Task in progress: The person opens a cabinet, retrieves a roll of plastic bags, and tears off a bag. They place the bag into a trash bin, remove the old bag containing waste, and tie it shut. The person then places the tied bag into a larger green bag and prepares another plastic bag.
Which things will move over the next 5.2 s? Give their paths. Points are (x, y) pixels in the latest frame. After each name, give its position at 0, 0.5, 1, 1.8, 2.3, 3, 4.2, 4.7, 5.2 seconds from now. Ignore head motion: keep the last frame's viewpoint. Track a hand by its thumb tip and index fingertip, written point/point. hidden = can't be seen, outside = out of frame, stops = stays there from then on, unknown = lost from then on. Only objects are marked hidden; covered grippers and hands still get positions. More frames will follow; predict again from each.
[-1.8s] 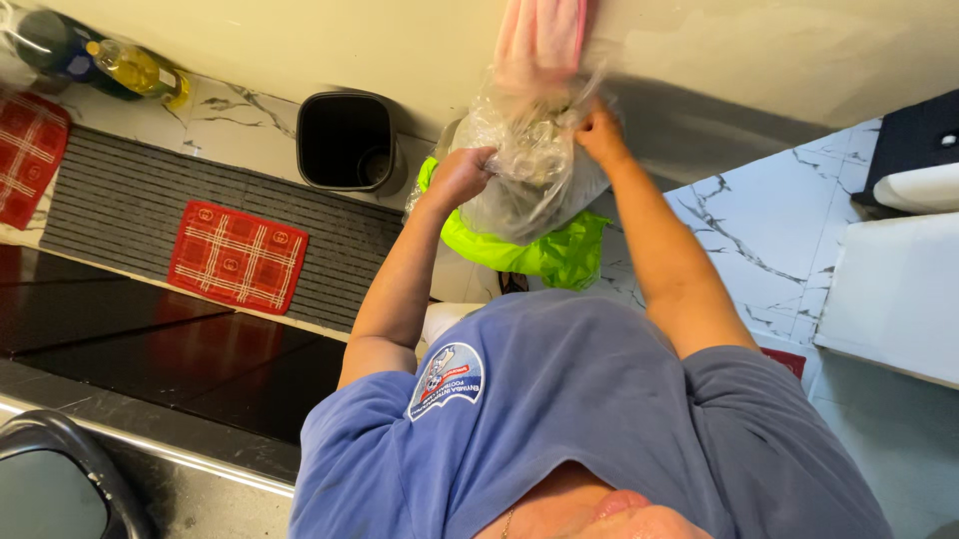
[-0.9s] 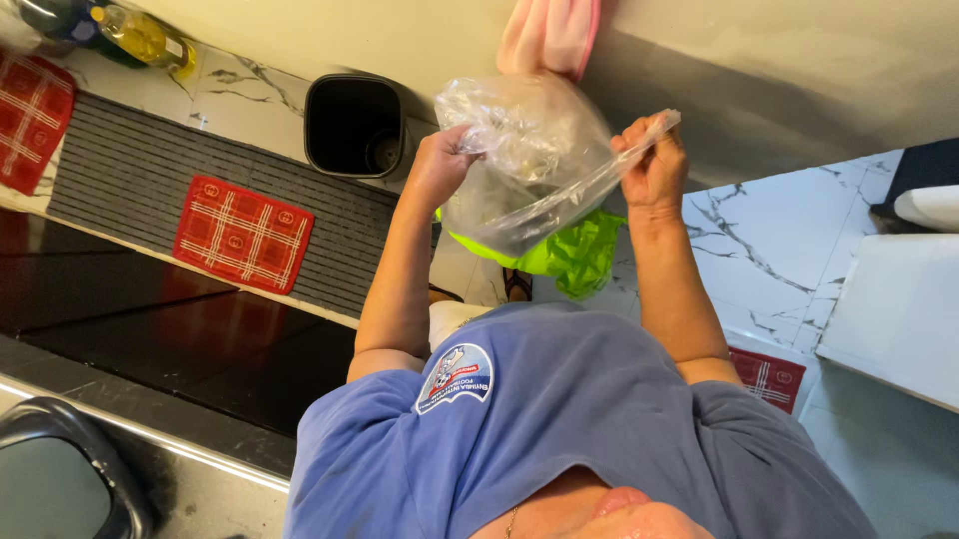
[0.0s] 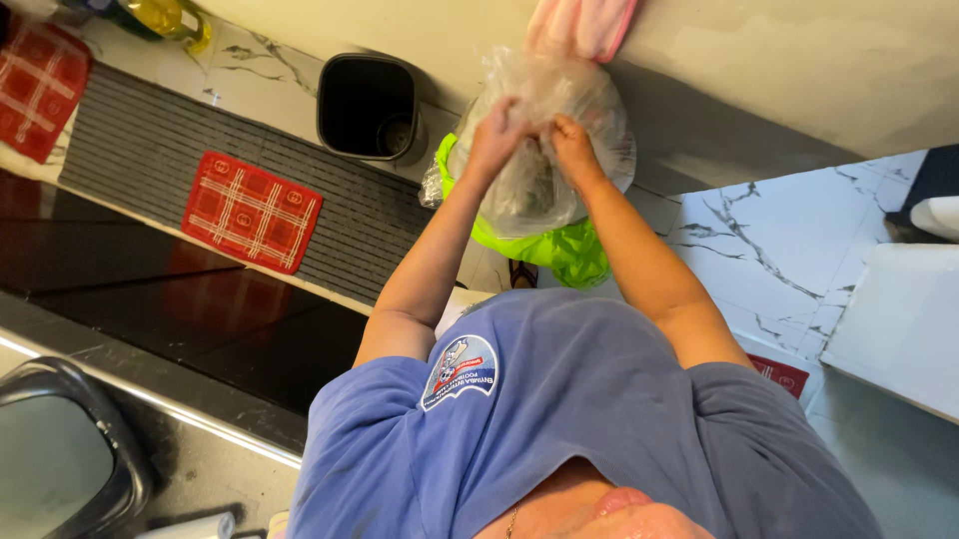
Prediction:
left hand: (527, 120)/(518, 103) (530, 121)/(524, 121) (567, 129)/(555, 125) (587, 133)/(573, 131) (554, 152)/(568, 143) (550, 124)/(544, 135) (534, 154)/(537, 149) (538, 137)/(538, 130) (532, 142)/(537, 146)
right hand: (546, 122)/(538, 131) (588, 103)/(580, 114) (551, 157)/(543, 117) (558, 122)/(552, 116) (559, 101)/(533, 107) (558, 143)/(554, 143) (548, 135)/(552, 139) (557, 135)/(552, 140) (552, 134)/(542, 137)

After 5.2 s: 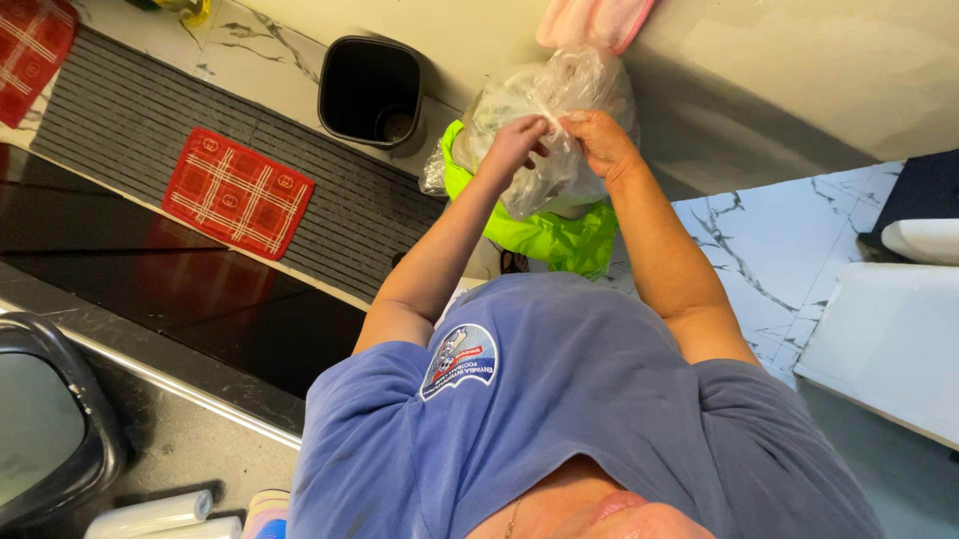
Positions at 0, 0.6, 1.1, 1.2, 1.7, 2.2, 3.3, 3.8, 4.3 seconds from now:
left hand: (544, 128)/(549, 132) (555, 122)/(550, 134) (539, 154)/(532, 154) (558, 139)/(556, 144) (534, 146)/(531, 157) (531, 124)/(530, 133) (552, 117)/(552, 117) (555, 115)/(554, 109) (560, 144)/(565, 137)
right hand: (565, 120)/(554, 123) (560, 114)/(559, 118) (570, 118)/(578, 121) (568, 118)/(573, 132) (592, 94)/(596, 102) (610, 130)/(603, 141) (563, 121)/(559, 130) (567, 126)/(567, 133) (569, 121)/(575, 121)

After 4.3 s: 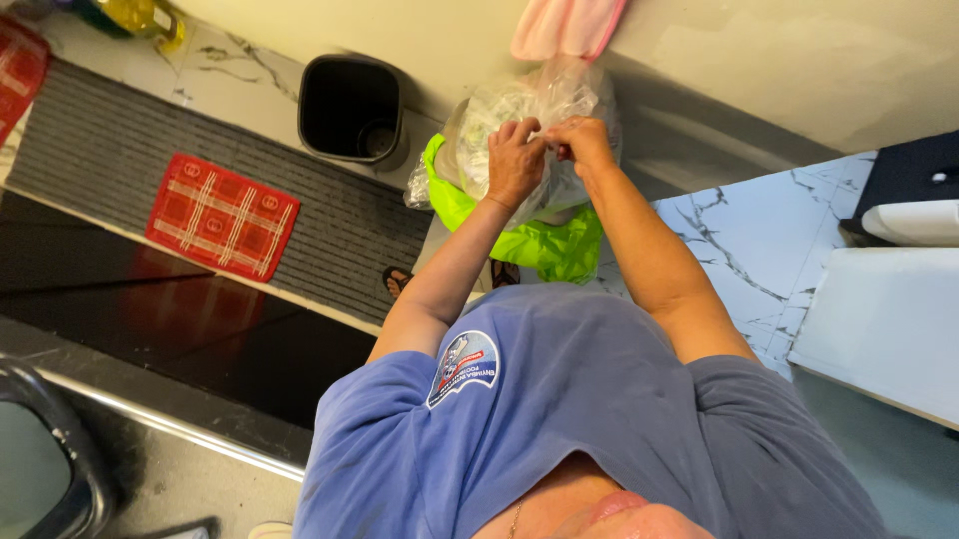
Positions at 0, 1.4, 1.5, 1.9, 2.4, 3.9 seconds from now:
left hand: (540, 153)/(544, 147) (532, 160)/(528, 161) (530, 165)/(525, 166) (534, 187)/(536, 169) (537, 177)/(531, 174) (522, 146)/(520, 140)
right hand: (549, 130)/(554, 129) (548, 111)/(551, 114) (546, 111)/(551, 113) (541, 111)/(548, 113) (579, 105)/(571, 90) (564, 86)/(554, 84)

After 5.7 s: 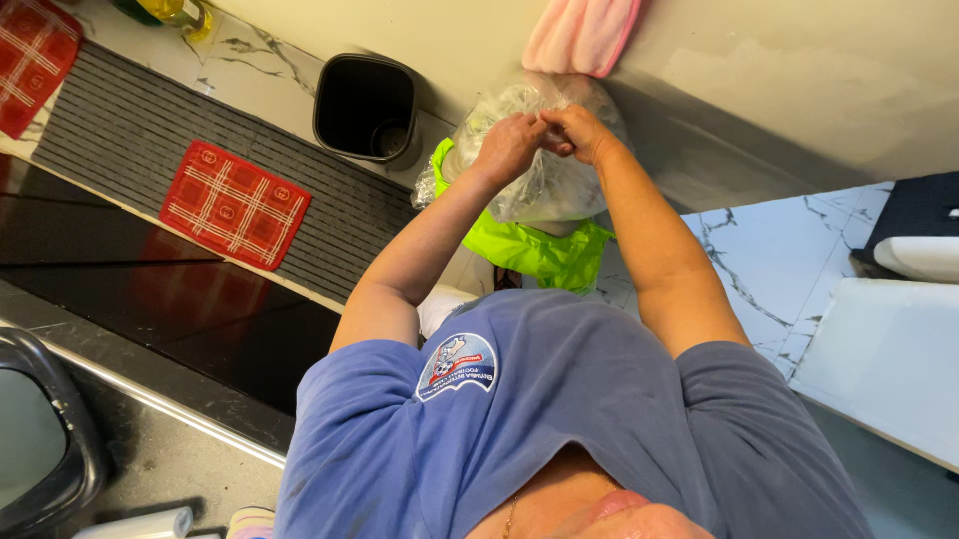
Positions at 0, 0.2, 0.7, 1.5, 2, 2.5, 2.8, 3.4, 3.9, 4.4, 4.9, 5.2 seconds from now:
left hand: (539, 138)/(540, 130) (539, 132)/(532, 137) (550, 135)/(545, 119) (546, 144)/(549, 140) (534, 130)/(531, 127) (553, 142)/(545, 140) (534, 178)/(531, 178) (564, 171)/(564, 164) (539, 165)/(534, 165) (550, 156)/(540, 157) (541, 153)/(539, 155) (567, 142)/(565, 139)
right hand: (544, 110)/(545, 129) (545, 127)/(537, 137) (555, 127)/(554, 129) (551, 129)/(554, 127) (559, 132)/(558, 140) (554, 116)/(562, 115) (567, 118)/(575, 117) (561, 119)/(562, 129) (569, 96)/(570, 108) (571, 122)/(568, 120) (564, 130)/(564, 135) (569, 149)/(566, 144)

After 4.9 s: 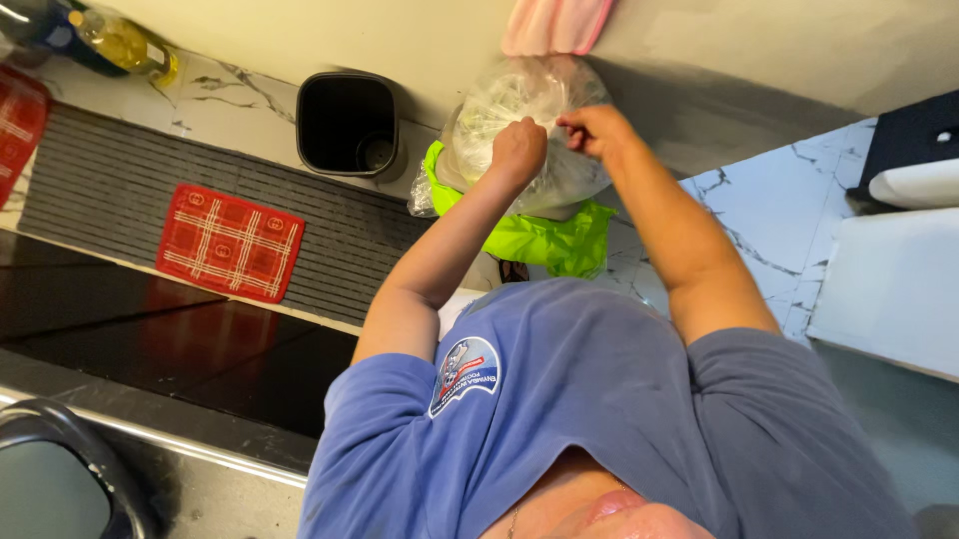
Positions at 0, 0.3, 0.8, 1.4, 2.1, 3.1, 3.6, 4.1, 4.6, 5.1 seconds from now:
clear plastic bag of waste: (530, 135) (549, 131) (548, 127) (541, 123) (542, 123) (540, 136) (496, 176) stops
roll of plastic bags: hidden hidden hidden hidden hidden outside outside outside outside (187, 482)
left hand: (537, 140)/(535, 143) (562, 125)/(560, 122) (567, 111)/(564, 105) (561, 123)/(558, 120) (547, 107)/(548, 105) (531, 122)/(525, 119) (346, 155)/(343, 148) (120, 409)/(107, 409) outside (193, 505)/(174, 517)
right hand: (556, 114)/(556, 119) (564, 132)/(560, 127) (570, 119)/(564, 125) (564, 124)/(566, 131) (561, 119)/(561, 124) (559, 108)/(567, 105) (343, 153)/(341, 156) (129, 379)/(133, 378) (175, 527)/(181, 520) (163, 504)/(177, 512)

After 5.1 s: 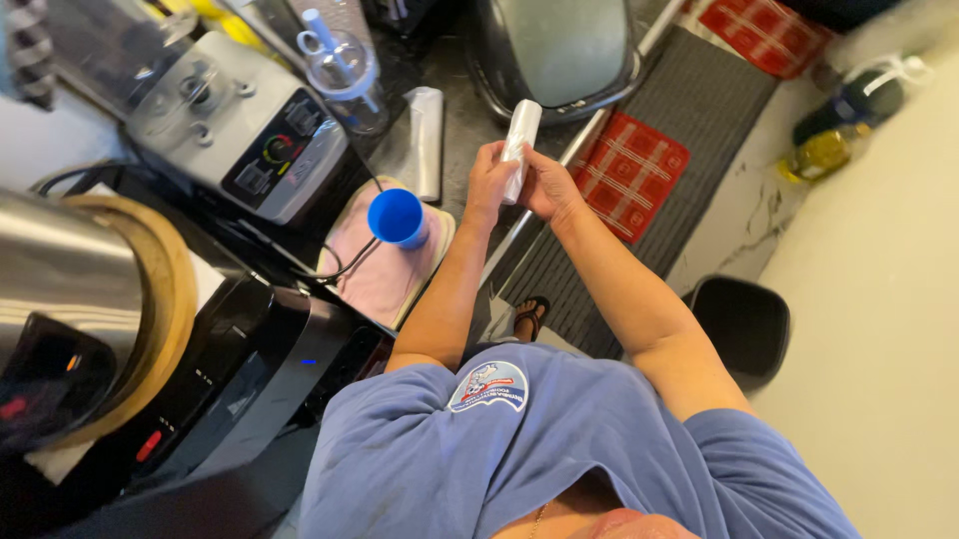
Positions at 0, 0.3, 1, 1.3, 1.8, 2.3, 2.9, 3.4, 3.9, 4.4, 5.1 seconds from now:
roll of plastic bags: (518, 150) (583, 162) (697, 266) (715, 307) (743, 370) (790, 413) (773, 388) (759, 365) (755, 350) (712, 324) (686, 298)
left hand: (514, 162)/(506, 142) (580, 173)/(569, 158) (706, 264)/(702, 258) (729, 289)/(721, 284) (708, 261)/(706, 255) (652, 205)/(645, 201) (765, 323)/(760, 321) (713, 270)/(710, 270) (662, 233)/(661, 231) (727, 285)/(718, 283) (717, 264)/(709, 269)
right hand: (527, 143)/(509, 145) (585, 165)/(580, 156) (724, 256)/(720, 251) (752, 303)/(742, 283) (786, 364)/(778, 337) (835, 414)/(831, 391) (832, 387)/(803, 357) (814, 363)/(793, 343) (801, 337)/(781, 321) (752, 286)/(727, 284) (730, 268)/(723, 265)

